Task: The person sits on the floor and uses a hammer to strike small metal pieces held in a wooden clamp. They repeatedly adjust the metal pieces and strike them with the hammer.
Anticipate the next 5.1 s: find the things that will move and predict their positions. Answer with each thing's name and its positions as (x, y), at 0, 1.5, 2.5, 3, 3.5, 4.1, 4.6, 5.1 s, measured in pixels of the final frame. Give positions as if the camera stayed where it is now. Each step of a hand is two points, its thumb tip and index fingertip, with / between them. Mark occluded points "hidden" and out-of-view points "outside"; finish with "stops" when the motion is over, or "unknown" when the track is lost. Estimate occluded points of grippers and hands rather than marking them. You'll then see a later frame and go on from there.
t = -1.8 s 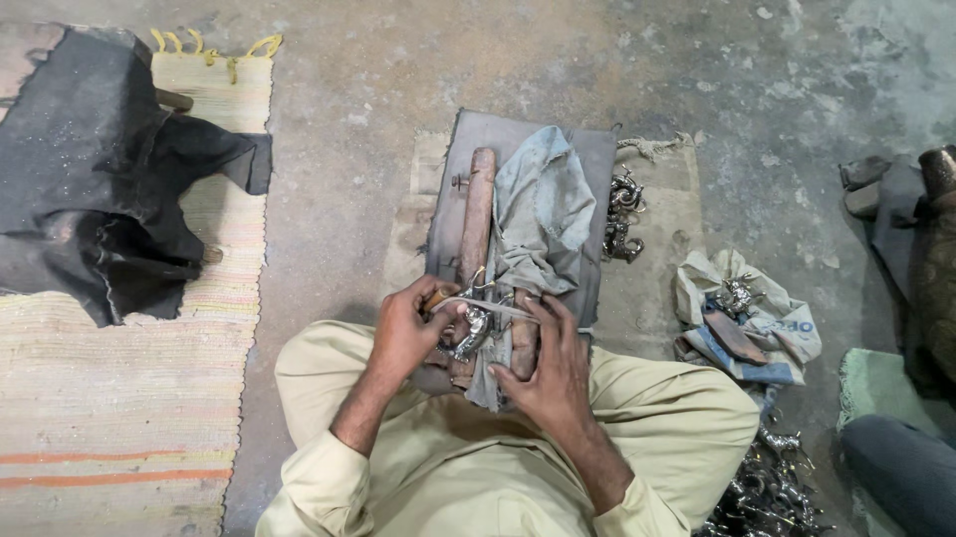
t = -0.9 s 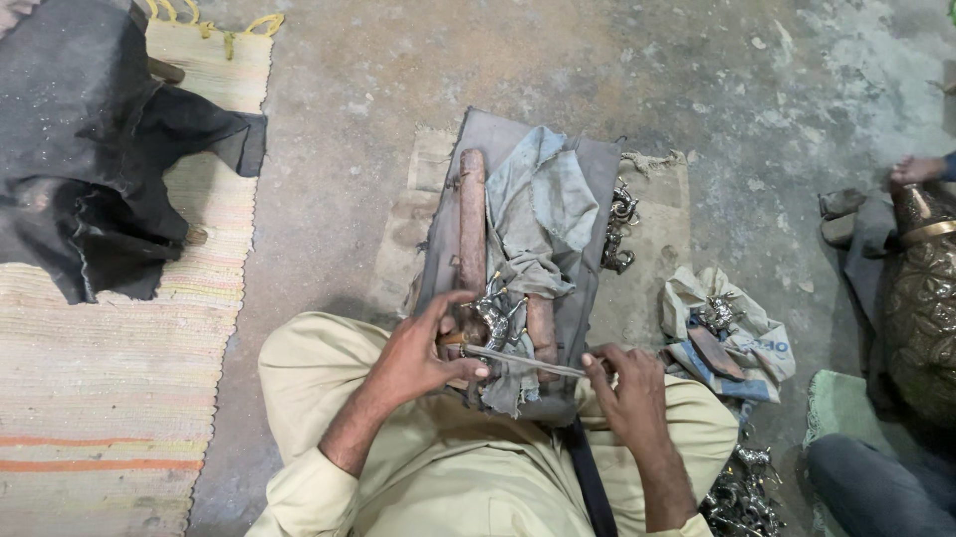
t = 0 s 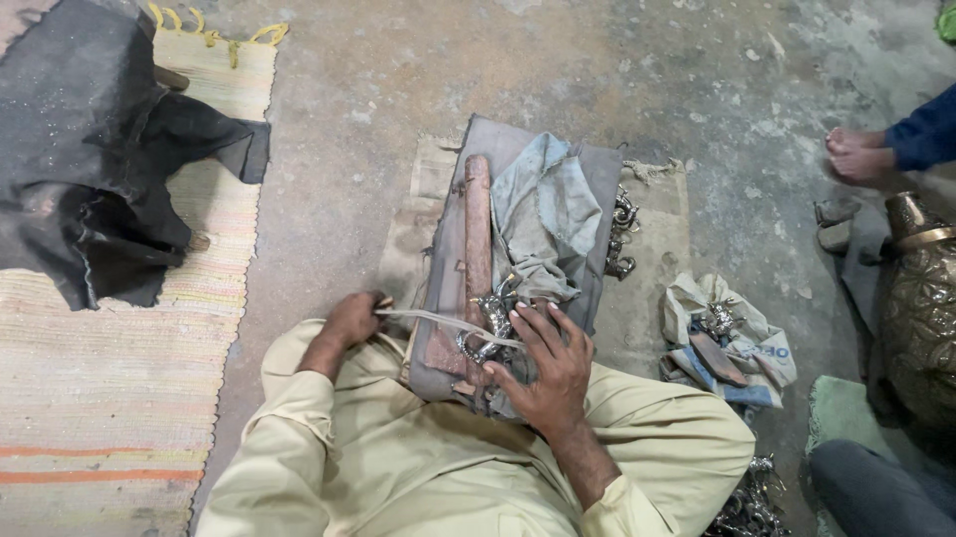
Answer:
dark wooden mallet stick: outside outside outside outside outside outside (553, 243) (583, 188)
small brown chisel: hidden hidden hidden hidden (424, 173) (443, 141) (467, 137) (510, 152)
shiny metal animal figurine: (494, 321) (445, 235) (472, 201) (477, 207) (476, 209) (499, 197) stops
grey rope loop: (457, 325) (455, 282) (468, 245) (471, 243) (469, 243) (487, 237) (516, 247) (516, 247)
left hand: (385, 313)/(391, 296) (434, 213)/(440, 203) (463, 167)/(467, 161) (473, 176)/(476, 170) (442, 173)/(439, 171) (447, 145)/(449, 141) (475, 144)/(474, 140) (518, 157)/(507, 150)
right hand: (487, 365)/(512, 312) (426, 251)/(445, 217) (461, 202)/(475, 177) (468, 205)/(481, 181) (466, 207)/(481, 180) (533, 184)/(535, 182) (549, 232)/(548, 232) (574, 197)/(573, 190)

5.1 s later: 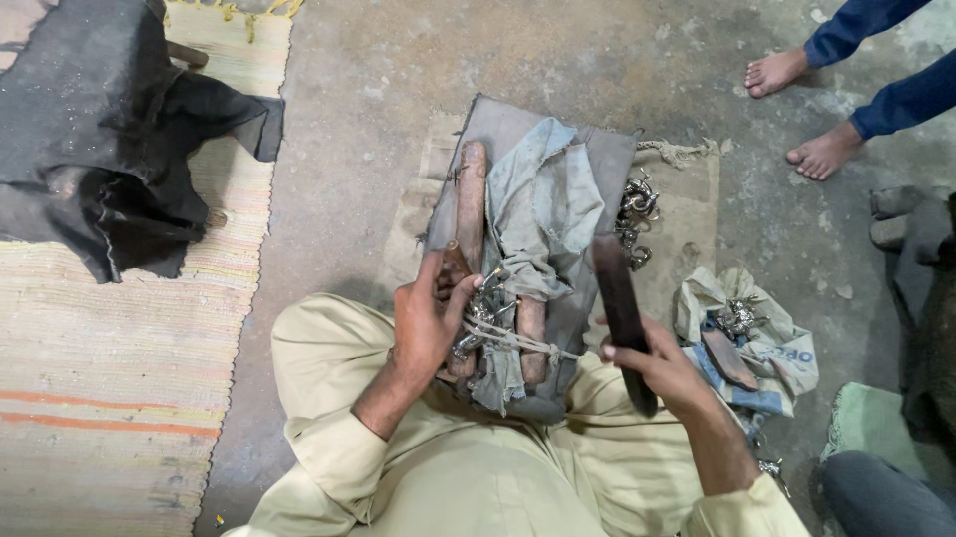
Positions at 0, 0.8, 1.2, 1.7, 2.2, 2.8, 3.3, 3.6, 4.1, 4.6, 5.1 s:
dark wooden mallet stick: (624, 324) (547, 164) (536, 128) (490, 29) (502, 99) (499, 98) (505, 114) (529, 141) (548, 182) (558, 256) (583, 270)
small brown chisel: (460, 264) (449, 237) (428, 215) (410, 201) (412, 193) (415, 194) (415, 202) (420, 206) (404, 208) (460, 262) (461, 292)
left hand: (478, 277)/(454, 259) (464, 251)/(441, 229) (446, 225)/(424, 210) (426, 212)/(405, 197) (427, 208)/(405, 196) (430, 212)/(408, 191) (429, 219)/(412, 195) (438, 226)/(423, 201) (419, 224)/(412, 210) (456, 278)/(465, 246) (458, 309)/(462, 274)
right hand: (604, 345)/(604, 319) (557, 180)/(541, 156) (542, 152)/(529, 124) (505, 110)/(509, 90) (524, 123)/(506, 96) (519, 128)/(511, 100) (527, 150)/(519, 124) (545, 167)/(527, 134) (553, 205)/(549, 180) (550, 274)/(569, 252) (605, 289)/(602, 265)

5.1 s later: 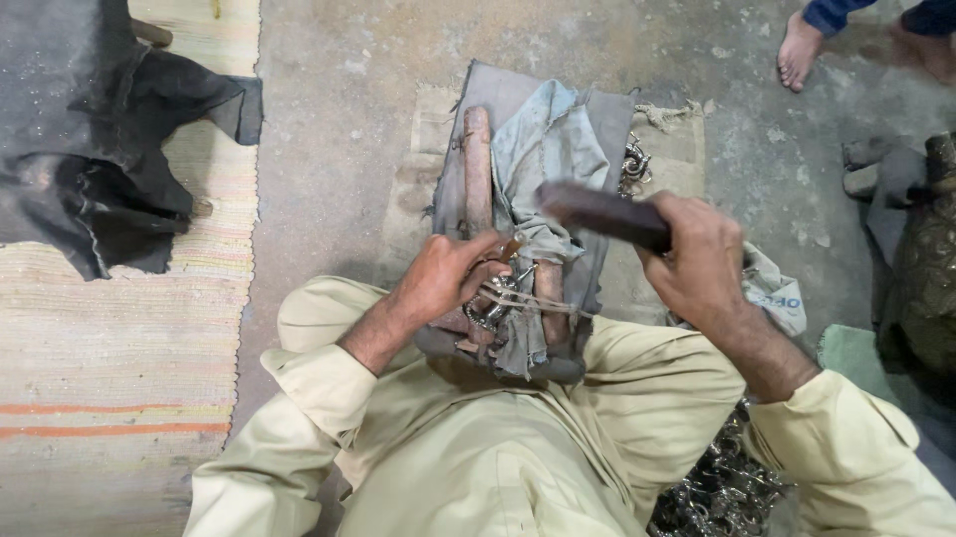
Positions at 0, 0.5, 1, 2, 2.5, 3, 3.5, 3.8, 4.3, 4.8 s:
dark wooden mallet stick: (630, 222) (640, 220) (658, 233) (638, 200) (603, 220) (626, 196) (622, 189) (625, 210) (624, 203) (596, 201)
small brown chisel: (505, 254) (510, 255) (509, 248) (501, 214) (480, 167) (515, 183) (521, 180) (525, 176) (522, 157) (517, 167)
left hand: (502, 270)/(506, 235) (499, 271)/(507, 237) (492, 269)/(510, 233) (475, 229)/(504, 194) (474, 190)/(482, 149) (495, 202)/(513, 170) (501, 198)/(523, 167) (505, 194)/(526, 163) (505, 178)/(521, 147) (510, 183)/(513, 157)
right hand: (646, 242)/(644, 219) (645, 242)/(648, 218) (648, 237)/(653, 213) (641, 214)/(651, 189) (592, 252)/(606, 237) (601, 221)/(616, 206) (610, 216)/(628, 196) (614, 211)/(633, 193) (622, 218)/(623, 188) (590, 217)/(601, 198)

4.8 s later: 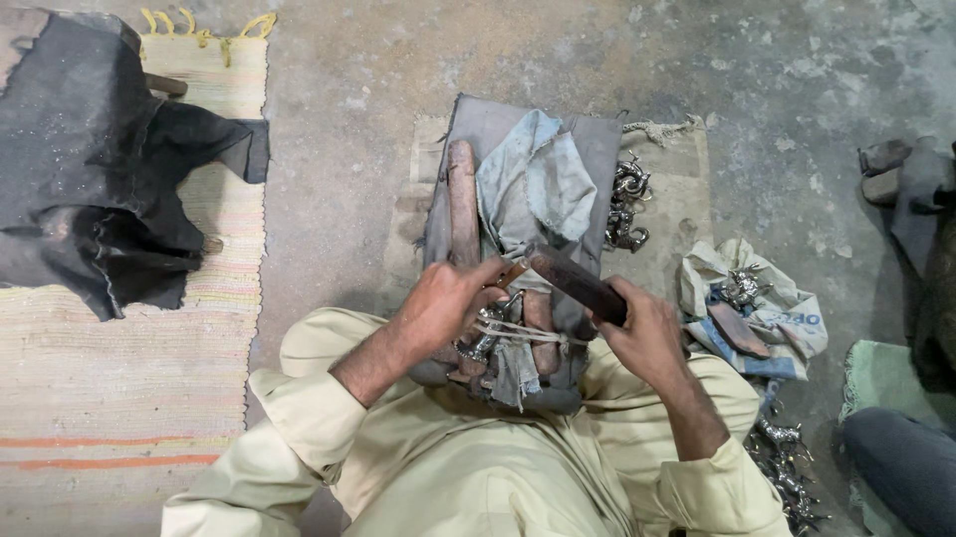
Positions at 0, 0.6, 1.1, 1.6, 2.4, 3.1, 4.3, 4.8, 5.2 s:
dark wooden mallet stick: (597, 297) (645, 288) (664, 266) (680, 290) (692, 278) (621, 292) (660, 266) (644, 262) (651, 277)
small brown chisel: (508, 277) (530, 289) (548, 292) (552, 299) (537, 291) (465, 315) (479, 323) (483, 315) (487, 323)
left hand: (502, 296)/(502, 268) (522, 308)/(523, 278) (537, 317)/(542, 280) (535, 322)/(544, 286) (533, 314)/(530, 278) (491, 325)/(477, 293) (487, 337)/(481, 304) (481, 337)/(476, 302) (480, 344)/(483, 314)
right hand: (593, 315)/(603, 293) (646, 296)/(646, 265) (658, 298)/(670, 276) (680, 306)/(693, 275) (687, 291)/(688, 255) (630, 337)/(639, 300) (652, 276)/(630, 242) (652, 281)/(632, 241) (661, 294)/(640, 252)

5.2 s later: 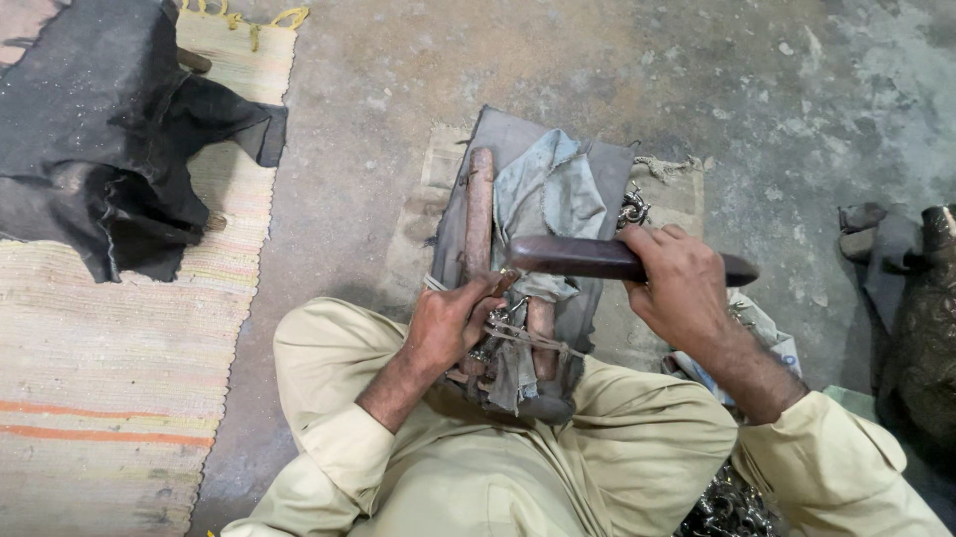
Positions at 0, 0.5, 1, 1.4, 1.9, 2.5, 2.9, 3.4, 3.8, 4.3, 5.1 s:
dark wooden mallet stick: (630, 261) (624, 221) (633, 243) (623, 265) (597, 309) (641, 291) (655, 285) (647, 327) (637, 329) (638, 314) (620, 286)
small brown chisel: (499, 286) (480, 277) (473, 281) (419, 252) (519, 286) (527, 296) (524, 294) (519, 299) (516, 294) (518, 284) (526, 273)
left hand: (490, 303)/(498, 278) (481, 292)/(478, 263) (490, 295)/(478, 268) (437, 267)/(428, 246) (513, 309)/(525, 272) (518, 317)/(524, 283) (505, 316)/(520, 285) (501, 317)/(520, 284) (497, 313)/(517, 282) (499, 312)/(512, 273) (511, 295)/(531, 256)
right hand: (636, 275)/(624, 241) (621, 243)/(625, 216) (627, 256)/(610, 226) (627, 283)/(618, 255) (585, 343)/(595, 330) (635, 319)/(641, 293) (632, 320)/(649, 294) (635, 331)/(648, 306) (635, 341)/(636, 313) (628, 320)/(638, 292) (601, 314)/(615, 297)

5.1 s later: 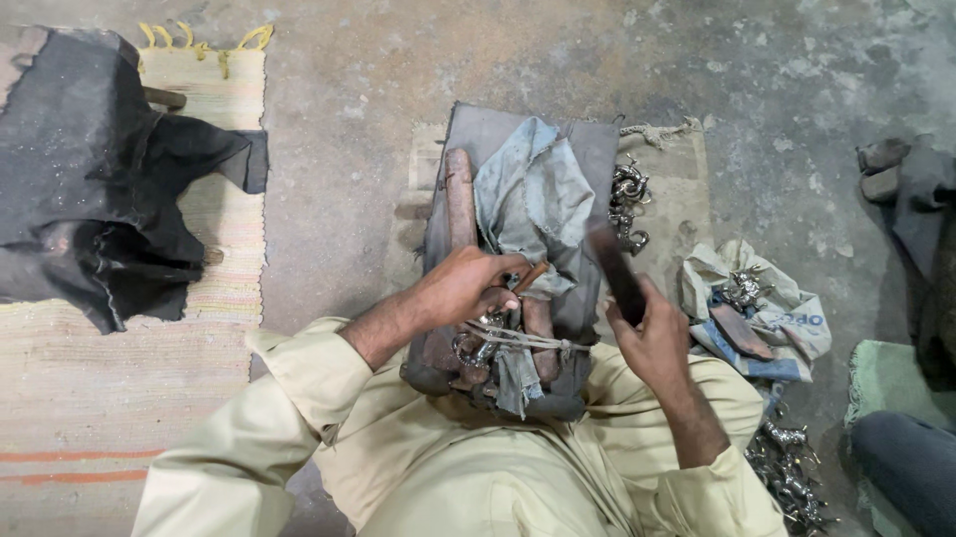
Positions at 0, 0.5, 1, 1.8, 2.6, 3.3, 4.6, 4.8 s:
dark wooden mallet stick: (620, 277) (619, 280) (629, 285) (616, 301) (610, 273) (612, 307) (589, 345) (603, 352)
small brown chisel: (527, 280) (529, 282) (530, 284) (534, 284) (535, 271) (439, 270) (425, 296) (470, 288)
left hand: (516, 303)/(529, 265) (516, 311)/(529, 277) (514, 307)/(532, 273) (513, 304)/(535, 275) (519, 300)/(531, 265) (442, 289)/(445, 281) (435, 309)/(432, 296) (485, 314)/(483, 289)
right hand: (606, 306)/(617, 288) (610, 311)/(622, 290) (610, 313)/(624, 297) (618, 323)/(632, 308) (615, 305)/(623, 285) (585, 325)/(590, 312) (568, 354)/(568, 339) (584, 357)/(576, 348)

